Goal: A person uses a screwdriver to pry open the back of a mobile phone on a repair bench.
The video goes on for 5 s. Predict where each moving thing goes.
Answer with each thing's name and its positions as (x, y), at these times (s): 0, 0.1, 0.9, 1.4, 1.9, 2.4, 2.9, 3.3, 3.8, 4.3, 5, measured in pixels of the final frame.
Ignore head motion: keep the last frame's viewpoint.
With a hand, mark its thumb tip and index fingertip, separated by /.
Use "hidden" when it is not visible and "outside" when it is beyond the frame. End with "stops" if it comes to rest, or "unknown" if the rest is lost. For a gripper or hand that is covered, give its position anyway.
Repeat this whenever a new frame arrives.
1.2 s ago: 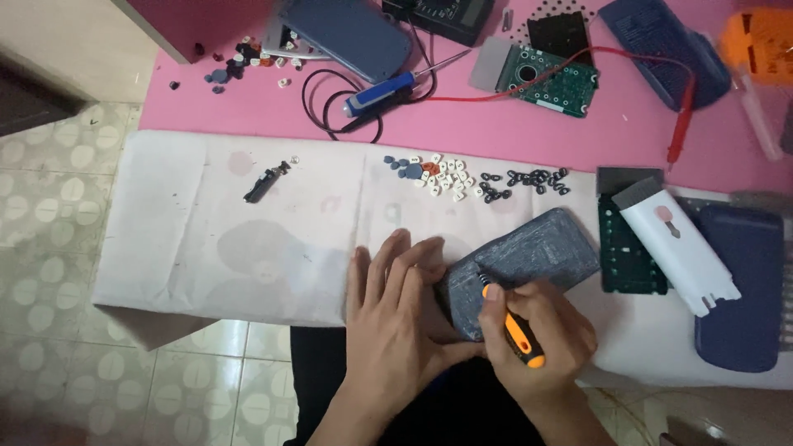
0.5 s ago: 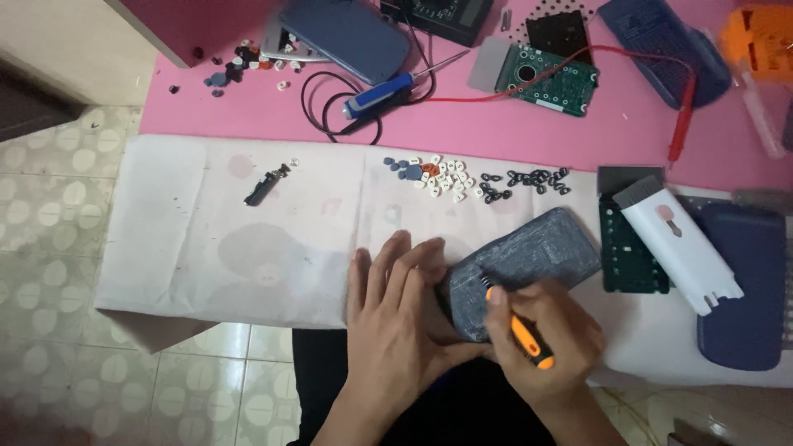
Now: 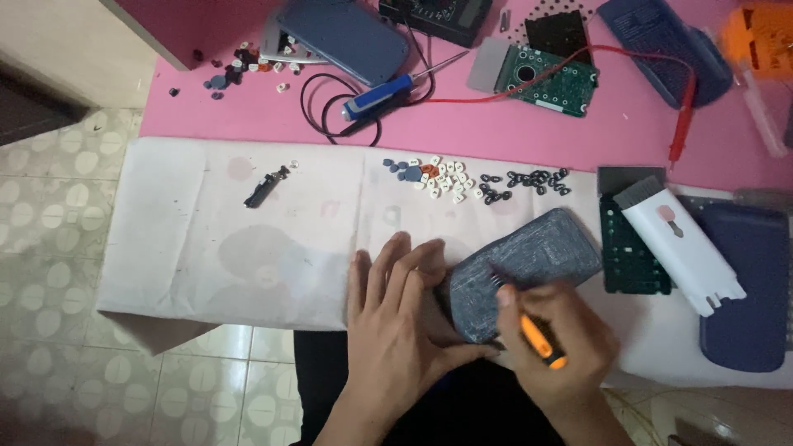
orange and black screwdriver: (530, 322) (514, 330) (514, 322) (529, 312) (544, 308) (537, 304) (536, 311) (540, 303) (536, 305) (528, 318) (530, 312)
right hand: (502, 294)/(517, 310) (490, 302)/(502, 315) (490, 291)/(504, 310) (508, 278)/(521, 299) (525, 277)/(540, 303) (517, 274)/(531, 297) (515, 278)/(530, 302) (520, 273)/(535, 294) (521, 274)/(532, 297) (506, 286)/(518, 309) (513, 280)/(522, 298)

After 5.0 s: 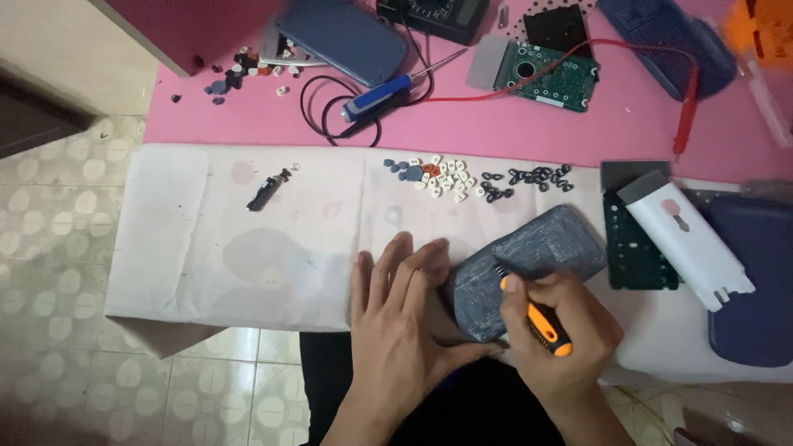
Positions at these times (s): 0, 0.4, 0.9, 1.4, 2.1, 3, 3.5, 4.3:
orange and black screwdriver: (533, 310) (537, 306) (534, 311) (522, 316) (519, 321) (506, 345) (512, 344) (541, 323)
left hand: (505, 345)/(443, 261) (505, 349)/(441, 265) (504, 350)/(441, 258) (504, 349)/(443, 263) (502, 346)/(440, 270) (491, 327)/(442, 266) (498, 336)/(448, 274) (503, 351)/(440, 262)
right hand: (515, 278)/(525, 296) (516, 277)/(529, 298) (515, 279)/(526, 304) (502, 286)/(510, 303) (495, 291)/(507, 312) (480, 319)/(493, 330) (487, 312)/(496, 328) (523, 294)/(534, 315)

